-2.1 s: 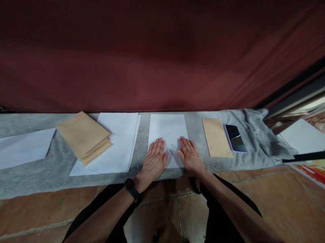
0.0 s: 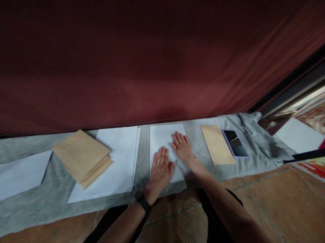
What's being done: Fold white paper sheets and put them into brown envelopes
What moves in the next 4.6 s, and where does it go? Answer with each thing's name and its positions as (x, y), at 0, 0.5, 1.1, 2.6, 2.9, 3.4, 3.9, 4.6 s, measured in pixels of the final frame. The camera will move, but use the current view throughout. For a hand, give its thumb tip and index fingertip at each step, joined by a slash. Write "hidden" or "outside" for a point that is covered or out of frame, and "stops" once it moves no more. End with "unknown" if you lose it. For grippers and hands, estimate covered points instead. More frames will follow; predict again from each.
left hand: (172, 163)/(167, 150) (160, 151)/(153, 141) (176, 146)/(172, 137) (169, 146)/(164, 136) (180, 162)/(177, 150) (178, 164)/(177, 152) (175, 165)/(169, 151) (159, 159)/(155, 148)
right hand: (171, 144)/(172, 135) (177, 145)/(181, 136) (170, 162)/(170, 150) (180, 149)/(183, 139) (181, 155)/(179, 144) (177, 161)/(176, 149) (180, 159)/(181, 146) (190, 153)/(189, 143)

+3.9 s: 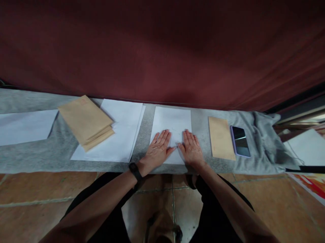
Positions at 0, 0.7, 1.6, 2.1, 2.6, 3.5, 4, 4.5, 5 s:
white paper sheet: (172, 134) (172, 134) (173, 138) (173, 134) (173, 127) (172, 128) stops
left hand: (173, 148)/(171, 134) (159, 140)/(157, 129) (152, 149)/(165, 141) (159, 141)/(158, 141) (158, 133)/(155, 135) (156, 135)/(154, 134) (154, 136)/(152, 127) (153, 136)/(150, 125) (173, 143)/(175, 132)
right hand: (179, 145)/(184, 132) (191, 141)/(192, 131) (197, 146)/(189, 136) (194, 148)/(187, 138) (191, 143)/(187, 141) (190, 136)/(189, 140) (191, 137)/(190, 140) (192, 137)/(192, 137) (167, 136)/(168, 125)

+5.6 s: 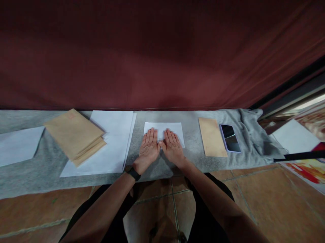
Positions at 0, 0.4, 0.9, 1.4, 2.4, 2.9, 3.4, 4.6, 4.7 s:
left hand: (158, 142)/(156, 131) (156, 141)/(150, 130) (156, 137)/(150, 126) (163, 134)/(163, 124) (157, 134)/(147, 125) (167, 148)/(169, 135) (167, 150)/(166, 138) (169, 153)/(163, 138) (169, 153)/(164, 138)
right hand: (161, 143)/(165, 132) (168, 141)/(174, 130) (176, 136)/(183, 128) (163, 131)/(165, 125) (176, 132)/(182, 125) (166, 146)/(168, 135) (169, 148)/(171, 136) (179, 142)/(180, 131) (174, 144)/(174, 132)

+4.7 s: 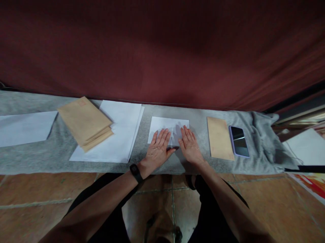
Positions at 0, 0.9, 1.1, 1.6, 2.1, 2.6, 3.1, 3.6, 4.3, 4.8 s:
left hand: (174, 149)/(170, 133) (172, 147)/(172, 133) (172, 148)/(171, 135) (169, 143)/(165, 130) (166, 138)/(164, 126) (169, 138)/(171, 128) (169, 135)/(166, 123) (163, 131)/(159, 121) (168, 134)/(166, 123) (170, 133)/(171, 123)
right hand: (180, 140)/(180, 129) (172, 142)/(172, 132) (173, 142)/(173, 131) (176, 139)/(180, 129) (178, 137)/(182, 126) (174, 138)/(176, 128) (174, 138)/(179, 127) (175, 138)/(181, 128) (178, 136)/(180, 128) (172, 132)/(172, 125)

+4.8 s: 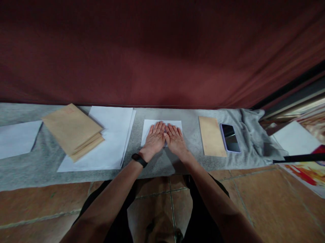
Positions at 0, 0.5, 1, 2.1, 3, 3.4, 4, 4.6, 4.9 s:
white paper sheet: (162, 133) (162, 133) (162, 133) (165, 135) (170, 130) (162, 133) stops
left hand: (163, 135)/(164, 125) (162, 131)/(161, 122) (160, 132)/(154, 122) unknown
right hand: (165, 134)/(166, 127) (164, 130)/(167, 123) (169, 130)/(174, 123) (156, 152)/(160, 137) (183, 132)/(183, 130) (182, 136)/(183, 129) (178, 134)/(176, 128) (162, 146)/(164, 135) (164, 147)/(167, 135)

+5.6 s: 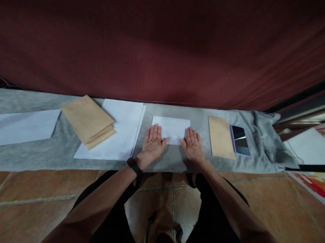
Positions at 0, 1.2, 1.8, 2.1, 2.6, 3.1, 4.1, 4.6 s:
left hand: (166, 139)/(160, 127) (169, 128)/(167, 119) (167, 128)/(157, 118) (164, 128)/(153, 119) (171, 131)/(169, 121) (171, 130)/(171, 121) (167, 129)/(163, 119) (165, 132)/(159, 121)
right hand: (181, 140)/(186, 130) (172, 128)/(175, 121) (179, 128)/(186, 121) (182, 129)/(190, 122) (178, 130)/(181, 121) (172, 127)/(173, 121) (175, 128)/(181, 120) (179, 130)/(187, 122)

